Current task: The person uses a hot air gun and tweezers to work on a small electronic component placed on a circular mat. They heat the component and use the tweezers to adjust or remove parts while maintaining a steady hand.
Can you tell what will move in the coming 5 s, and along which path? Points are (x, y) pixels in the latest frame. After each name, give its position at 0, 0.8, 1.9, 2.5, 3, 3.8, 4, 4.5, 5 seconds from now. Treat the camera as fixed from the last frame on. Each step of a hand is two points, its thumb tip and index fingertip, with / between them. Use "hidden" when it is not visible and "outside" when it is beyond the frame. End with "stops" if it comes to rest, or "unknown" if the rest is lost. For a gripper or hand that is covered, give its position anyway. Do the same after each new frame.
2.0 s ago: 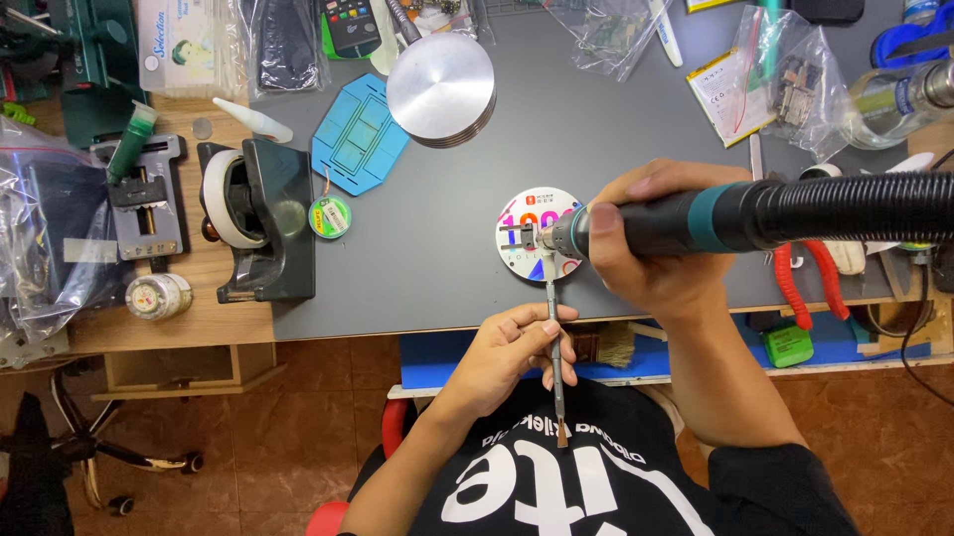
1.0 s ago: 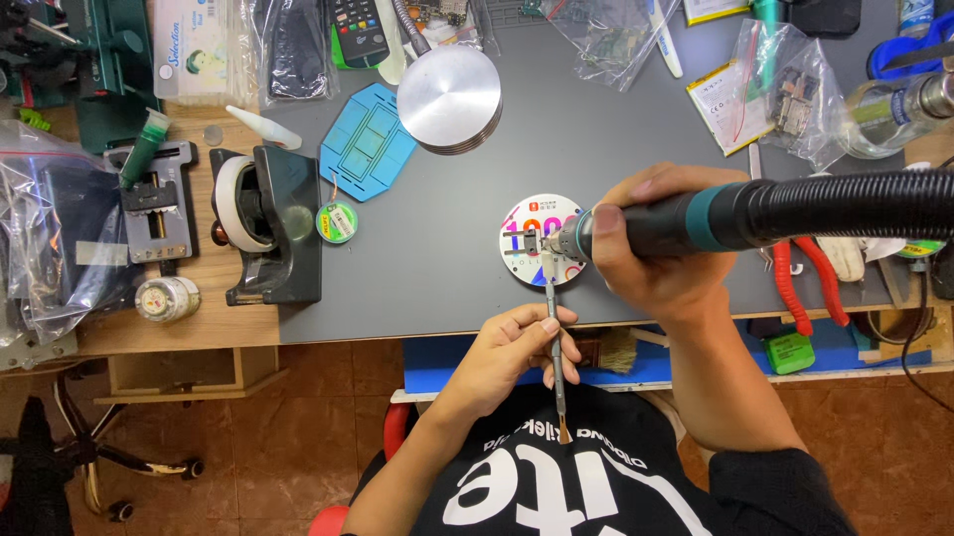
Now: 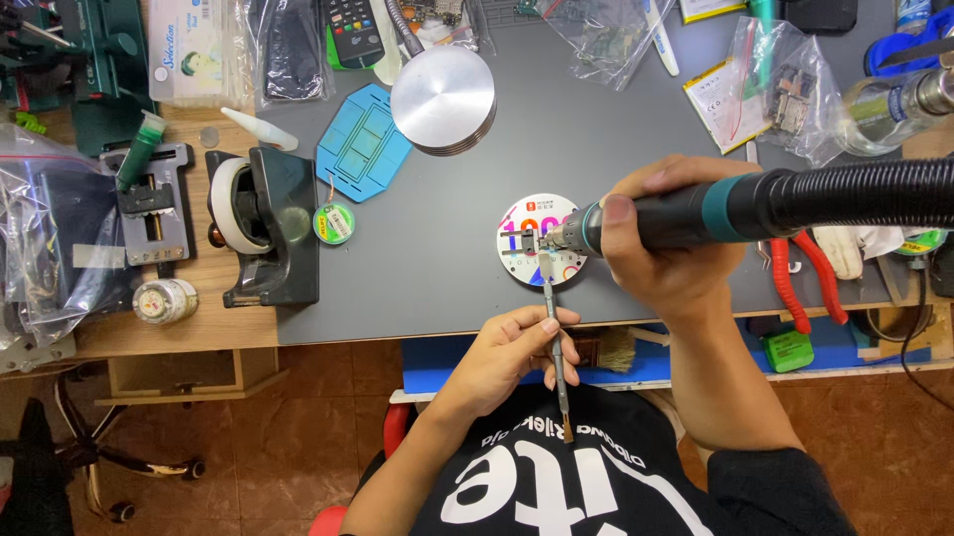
black and teal hot air gun: (675, 219) (690, 221) stops
right hand: (613, 193)/(667, 181) (626, 195)/(682, 184) stops

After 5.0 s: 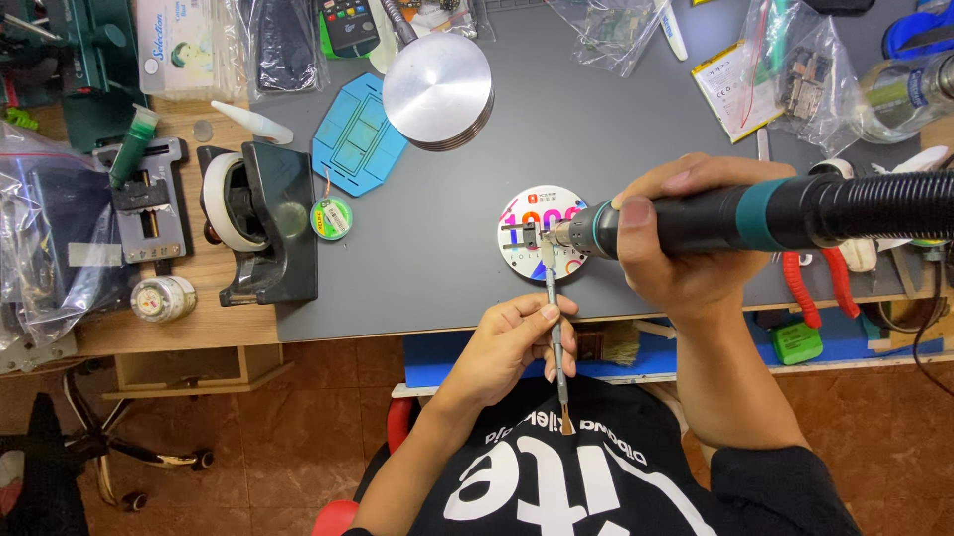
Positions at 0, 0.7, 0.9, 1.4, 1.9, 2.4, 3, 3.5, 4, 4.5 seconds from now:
black and teal hot air gun: (701, 219) (698, 221) (705, 219) (721, 218) (726, 204) (735, 193) (716, 197) (721, 208) (726, 209) (725, 214)
metal scraper tool with brush end: (556, 335) (556, 336) (533, 354) (394, 319) (426, 224) (493, 142) (527, 127) (526, 126) (531, 124) (534, 122)
left hand: (557, 308)/(576, 312) (557, 314)/(576, 316) (532, 326)/(558, 322) (402, 303)/(423, 292) (450, 229)/(464, 216) (496, 151)/(517, 133) (533, 146)/(548, 113) (532, 152)/(549, 121) (534, 153)/(553, 121) (536, 150)/(558, 116)
right hand: (635, 191)/(696, 178) (635, 194)/(693, 180) (638, 194)/(698, 181) (651, 187)/(713, 176) (657, 179)/(712, 166) (665, 169)/(724, 154) (648, 170)/(705, 158) (654, 178)/(712, 166) (658, 181)/(719, 165) (661, 186)/(720, 174)

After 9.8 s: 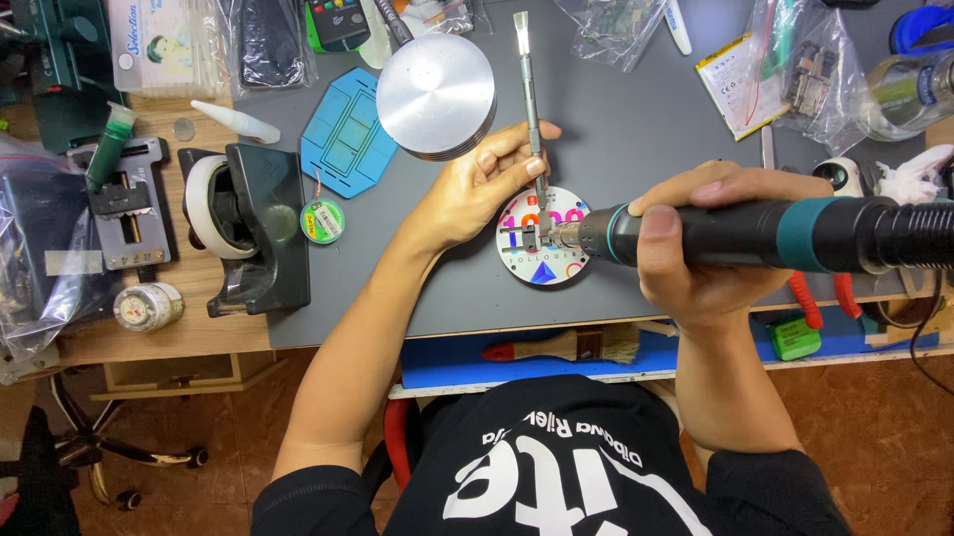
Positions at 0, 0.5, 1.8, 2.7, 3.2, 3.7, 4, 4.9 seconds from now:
black and teal hot air gun: (730, 235) (728, 234) (738, 234) (755, 236) (754, 236) (755, 239) (749, 240) (748, 245)
right hand: (664, 201)/(725, 190) (660, 203)/(720, 188) (669, 203)/(728, 190) (684, 201)/(745, 191) (684, 201)/(745, 191) (684, 199)/(748, 192) (678, 200)/(744, 196) (678, 204)/(741, 198)

